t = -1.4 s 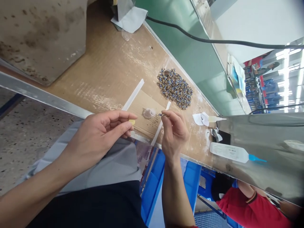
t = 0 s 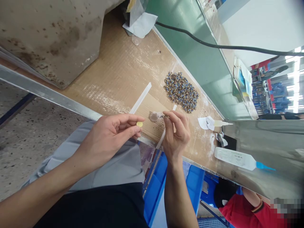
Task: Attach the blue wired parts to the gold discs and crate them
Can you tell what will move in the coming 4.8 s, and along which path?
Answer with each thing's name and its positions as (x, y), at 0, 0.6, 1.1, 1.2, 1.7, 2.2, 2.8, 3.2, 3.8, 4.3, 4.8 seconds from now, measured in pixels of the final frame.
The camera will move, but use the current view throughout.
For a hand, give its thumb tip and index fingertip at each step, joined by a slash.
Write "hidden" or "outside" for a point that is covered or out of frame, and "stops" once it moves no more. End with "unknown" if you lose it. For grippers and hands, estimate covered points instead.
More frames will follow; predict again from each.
small gold disc: (140, 124) (139, 123) (138, 123) (138, 123) (146, 130) (149, 134) (150, 135) (150, 135) hidden hidden hidden
blue wired part: (162, 116) (166, 116) (165, 118) (166, 117) (159, 133) (156, 135) (155, 136) (155, 136) (154, 139) (154, 139) (151, 141)
left hand: (144, 125)/(144, 121) (143, 124)/(144, 120) (143, 124)/(143, 120) (142, 124)/(143, 119) (151, 133)/(154, 126) (149, 137)/(156, 129) (152, 138)/(157, 130) (151, 137)/(157, 131) (151, 138)/(159, 133) (150, 141)/(163, 134) (142, 137)/(155, 133)
right hand: (168, 118)/(163, 113) (171, 118)/(167, 113) (171, 119)/(167, 115) (171, 119)/(167, 115) (162, 135)/(160, 130) (158, 136)/(157, 131) (158, 137)/(156, 132) (158, 138)/(155, 133) (158, 140)/(157, 134) (159, 140)/(156, 134) (157, 143)/(155, 137)

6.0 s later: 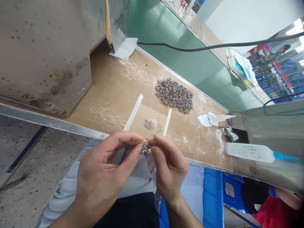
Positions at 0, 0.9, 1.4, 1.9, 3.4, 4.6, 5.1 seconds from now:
small gold disc: (145, 142) (147, 144) (173, 159) (197, 176) hidden hidden hidden
blue wired part: (146, 149) (146, 149) (172, 152) (195, 177) hidden hidden hidden
left hand: (141, 145)/(139, 142) (146, 145)/(145, 143) (177, 161)/(169, 156) (192, 175)/(181, 163) (178, 177)/(164, 172) unknown
right hand: (153, 149)/(155, 138) (149, 145)/(150, 140) (179, 160)/(173, 155) (214, 187)/(203, 179) (192, 156)/(193, 156) (185, 111)/(186, 110) unknown

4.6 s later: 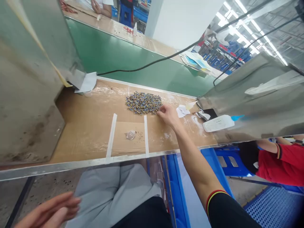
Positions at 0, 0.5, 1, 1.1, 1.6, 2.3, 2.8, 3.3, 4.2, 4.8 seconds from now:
small gold disc: hidden hidden hidden hidden (47, 189) (111, 150) stops
blue wired part: hidden hidden (161, 124) (161, 124) (153, 127) (136, 133) (133, 133) (131, 134) (135, 132) (136, 133)

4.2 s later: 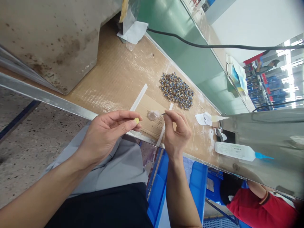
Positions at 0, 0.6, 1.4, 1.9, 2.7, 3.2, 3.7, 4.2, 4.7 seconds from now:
small gold disc: (137, 120) (137, 120) (153, 134) (153, 135) (154, 136) (156, 135) (158, 136) (158, 138) (153, 132)
blue wired part: (163, 114) (163, 116) (160, 134) (159, 136) (159, 137) (160, 137) (159, 140) (158, 144) (154, 139)
left hand: (140, 120)/(139, 117) (141, 121)/(139, 116) (155, 135)/(155, 129) (156, 136)/(155, 130) (158, 136)/(155, 130) (159, 136)/(159, 131) (162, 138)/(165, 134) (156, 140)/(156, 130) (154, 134)/(148, 125)
right hand: (168, 116)/(165, 113) (169, 118)/(166, 115) (163, 135)/(163, 132) (162, 136)/(162, 132) (161, 137)/(163, 134) (165, 137)/(165, 136) (162, 145)/(167, 144) (155, 151)/(162, 154) (161, 138)/(161, 130)

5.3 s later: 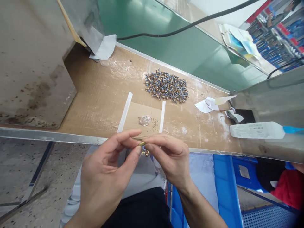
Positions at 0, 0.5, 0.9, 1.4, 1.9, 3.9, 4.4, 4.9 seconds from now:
small gold disc: (143, 144) (174, 150) (203, 162) (212, 165) hidden hidden hidden hidden
blue wired part: (144, 151) (172, 146) (203, 156) (213, 161) hidden hidden hidden hidden
left hand: (144, 145)/(138, 134) (178, 152)/(170, 147) (207, 163)/(196, 159) (189, 177)/(176, 169) (180, 175)/(169, 168) unknown
right hand: (145, 145)/(142, 144) (173, 153)/(176, 147) (207, 168)/(203, 159) (212, 159)/(209, 162) (198, 146)/(198, 147) unknown

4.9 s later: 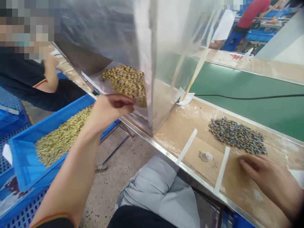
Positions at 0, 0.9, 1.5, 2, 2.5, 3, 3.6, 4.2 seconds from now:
blue wired part: hidden (236, 164) (218, 155) (215, 154) (214, 154) (218, 155) stops
left hand: (135, 107)/(135, 105) (194, 157)/(191, 154) (195, 154)/(194, 152) stops

